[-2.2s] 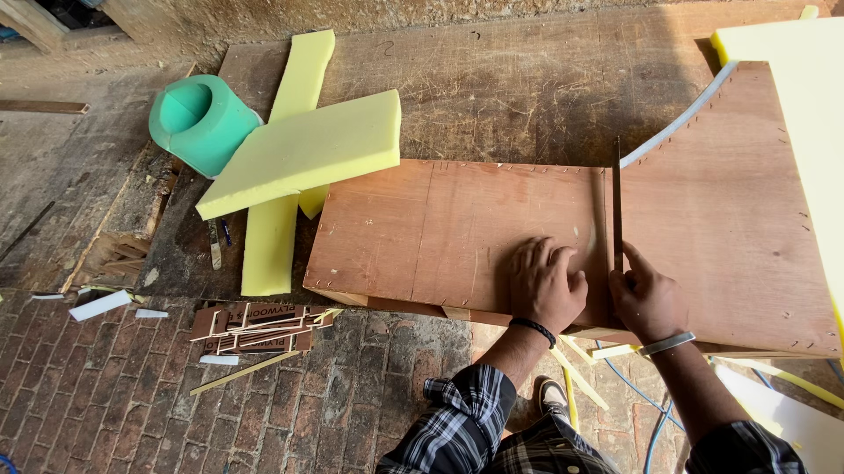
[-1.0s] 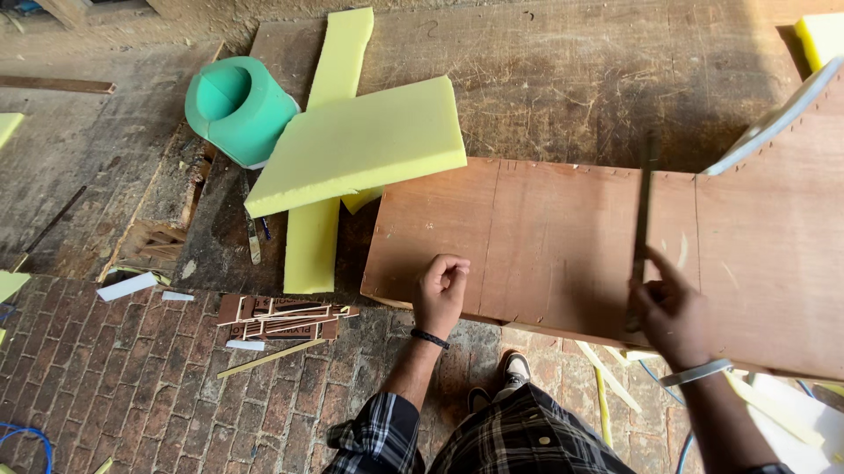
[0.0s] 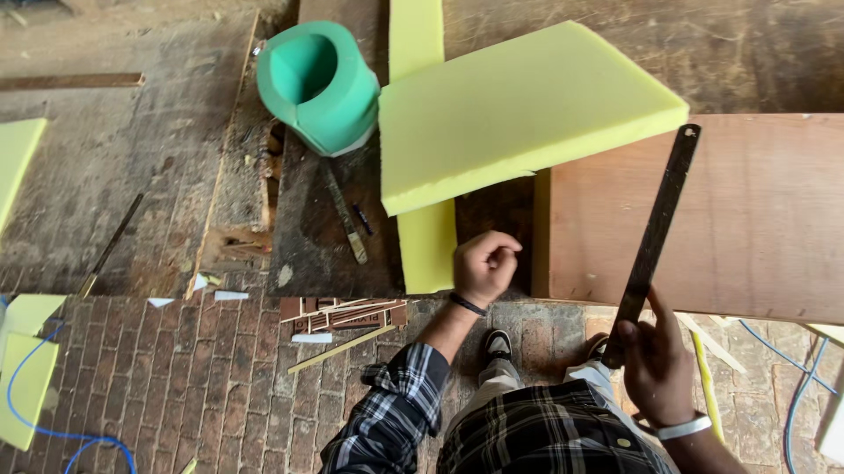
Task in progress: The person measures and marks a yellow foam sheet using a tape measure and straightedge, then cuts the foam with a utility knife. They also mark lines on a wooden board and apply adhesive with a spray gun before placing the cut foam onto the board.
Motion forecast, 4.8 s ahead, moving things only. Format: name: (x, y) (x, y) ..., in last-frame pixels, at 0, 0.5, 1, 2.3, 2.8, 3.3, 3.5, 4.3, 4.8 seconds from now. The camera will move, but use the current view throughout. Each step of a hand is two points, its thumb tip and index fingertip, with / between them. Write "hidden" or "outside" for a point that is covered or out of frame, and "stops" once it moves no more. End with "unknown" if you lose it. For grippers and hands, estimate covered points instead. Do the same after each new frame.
steel ruler: (654, 241) (448, 251) hidden (716, 206) (709, 197) (710, 198) (703, 206) (701, 214) (708, 208)
blue pen: (363, 220) (358, 214) (576, 251) (780, 271) (797, 265) (816, 259) (823, 257) (758, 123) (772, 121)
left hand: (500, 244)/(509, 246) (371, 221)/(367, 226) (504, 273)/(502, 275) (698, 210)/(681, 173) (688, 207)/(703, 146) (701, 210)/(712, 149) stops
right hand: (619, 332)/(640, 289) (461, 295)/(468, 261) (557, 284)/(560, 259) (721, 279)/(737, 238) (710, 283)/(729, 234) (719, 278)/(726, 242) (839, 211)/(775, 215) (740, 118)/(739, 114) (751, 124)/(748, 118)

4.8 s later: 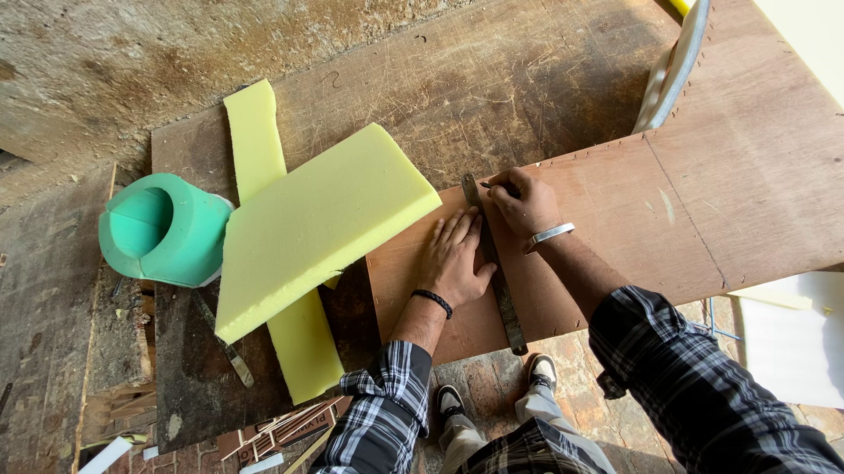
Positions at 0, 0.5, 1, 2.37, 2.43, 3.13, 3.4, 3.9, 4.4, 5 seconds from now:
steel ruler: (493, 261) (493, 262) (494, 263) (571, 281) (605, 266) (679, 212) (681, 211) (666, 215) stops
blue pen: (501, 187) (496, 186) (494, 190) hidden hidden hidden hidden hidden (762, 223) (662, 136)
left hand: (490, 265)/(475, 214) (491, 266)/(475, 215) (492, 267)/(476, 215) (588, 287)/(551, 228) (620, 277)/(584, 213) (673, 227)/(648, 163) (678, 228)/(654, 163) (674, 231)/(653, 165) (681, 222)/(654, 158) (677, 224)/(649, 163)
right hand: (494, 189)/(495, 184) (488, 186)/(490, 181) (486, 192)/(491, 191) (611, 364)/(604, 361) (642, 350)/(635, 348) (722, 302)/(715, 265) (725, 308)/(716, 267) (749, 308)/(741, 290) (805, 183)/(745, 214) (657, 137)/(654, 134)

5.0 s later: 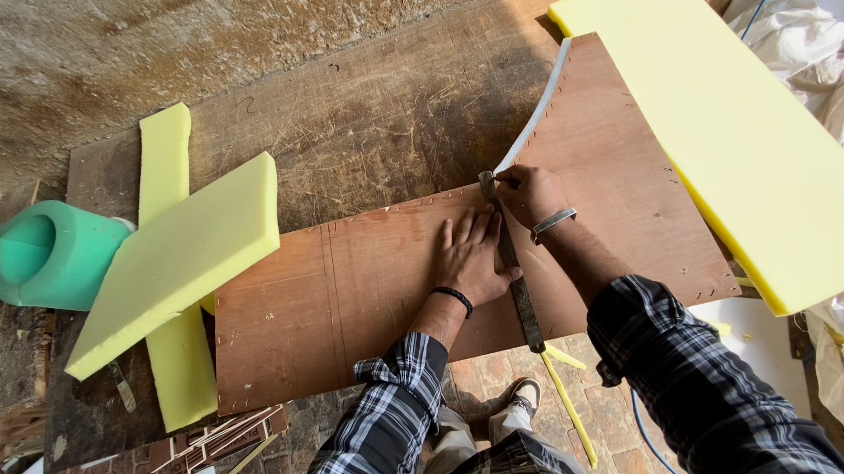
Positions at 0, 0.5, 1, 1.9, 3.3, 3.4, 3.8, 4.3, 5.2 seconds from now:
steel ruler: (510, 259) (514, 254) (449, 317) (481, 293) (527, 266) (527, 266) (522, 260) (524, 263) (517, 272)
blue pen: (508, 182) (586, 368) (655, 346) (637, 353) (583, 360) (583, 359) (564, 292) (541, 208) (617, 368)
left hand: (516, 270)/(492, 209) (517, 267)/(494, 208) (456, 337)/(439, 279) (483, 308)/(482, 287) (527, 287)/(507, 231) (527, 287)/(507, 231) (525, 286)/(507, 230) (525, 287)/(507, 232) (521, 298)/(503, 240)
right hand: (501, 183)/(502, 179) (584, 372)/(573, 354) (634, 331)/(610, 319) (621, 349)/(606, 342) (559, 355)/(551, 363) (560, 356)/(551, 362) (597, 346)/(572, 352) (540, 208)/(533, 202) (613, 373)/(604, 362)

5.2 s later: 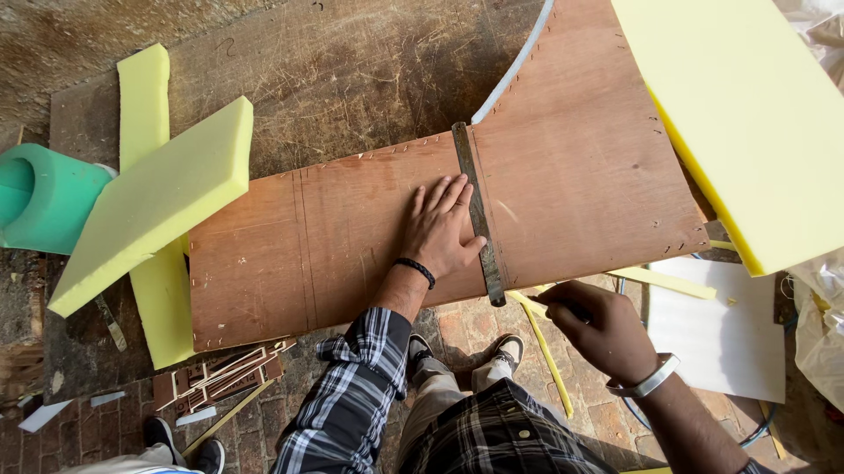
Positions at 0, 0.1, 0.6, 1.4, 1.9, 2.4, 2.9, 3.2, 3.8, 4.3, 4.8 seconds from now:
steel ruler: (477, 213) (463, 233) (429, 266) (400, 253) (400, 256) (378, 266) (176, 391) (160, 352) (152, 284) stops
blue pen: (561, 305) (564, 290) (514, 259) (552, 244) (535, 201) (557, 316) (285, 360) (173, 360) (160, 287) (147, 275) (147, 275)
metal spray gun: hidden hidden outside outside outside outside outside outside outside (1, 243) outside
left hand: (480, 240)/(467, 182) (464, 261)/(450, 203) (489, 358)/(448, 270) (365, 323)/(374, 294) (345, 310)/(358, 290) (324, 321)/(328, 312) (188, 463)/(184, 454) (183, 407)/(182, 398) (134, 337)/(139, 328) (49, 251)/outside outside
right hand: (556, 309)/(550, 301) (564, 295)/(555, 281) (531, 261)/(516, 256) (549, 243)/(544, 238) (533, 204)/(531, 201) (542, 318)/(534, 320) (269, 385)/(264, 387) (138, 369)/(167, 381) (139, 307)/(165, 309) (150, 337)/(155, 330) (140, 383)/(148, 374)

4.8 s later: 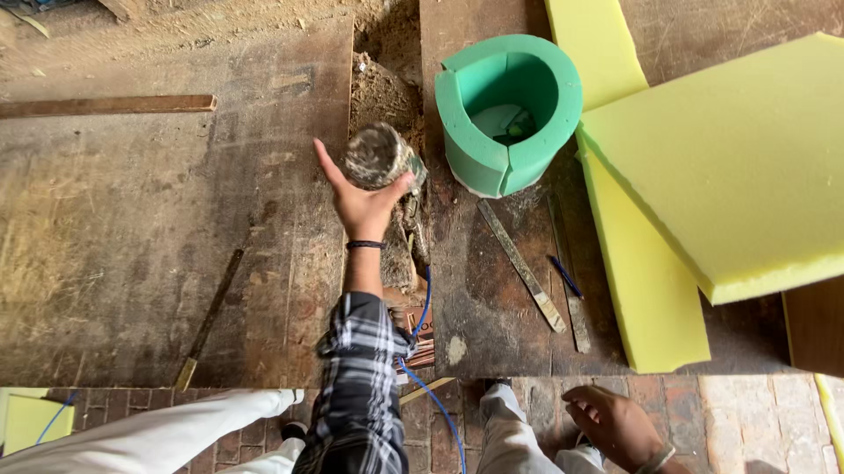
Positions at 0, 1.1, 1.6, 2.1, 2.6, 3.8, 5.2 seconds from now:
metal spray gun: (382, 161) outside outside outside outside outside outside
blue air hose: (425, 384) outside outside outside outside outside outside
left hand: (410, 182)/(317, 149) outside outside outside outside outside outside
right hand: (572, 414)/(566, 401) outside outside outside outside outside outside

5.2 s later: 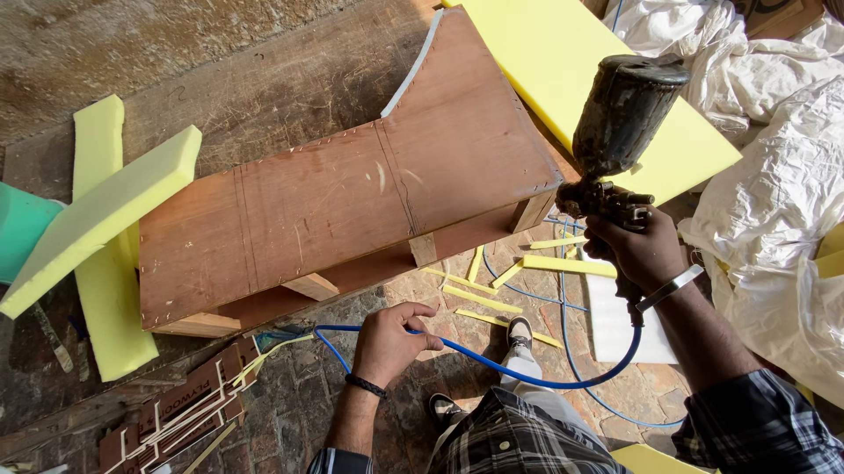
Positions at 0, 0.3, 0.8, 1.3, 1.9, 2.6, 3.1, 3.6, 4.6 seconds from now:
metal spray gun: (613, 158) (537, 164) (520, 56) (560, 116) (584, 1) (583, 27) (594, 52) (611, 46) (630, 72)
blue air hose: (514, 375) (493, 387) (476, 318) (538, 319) (505, 261) (524, 263) (524, 269) (536, 274) (536, 285)
left hand: (442, 343)/(432, 317) (414, 360)/(406, 329) (407, 336)/(393, 314) (452, 312)/(441, 280) (437, 284)/(422, 258) (452, 277)/(439, 248) (454, 271)/(441, 248) (459, 277)/(447, 253) (453, 274)/(439, 251)
right hand: (595, 221)/(596, 217) (536, 230)/(537, 222) (508, 132)/(512, 112) (566, 181)/(567, 165) (562, 80)/(571, 49) (567, 96)/(574, 66) (581, 118)/(589, 91) (593, 115)/(600, 94) (607, 140)/(619, 114)

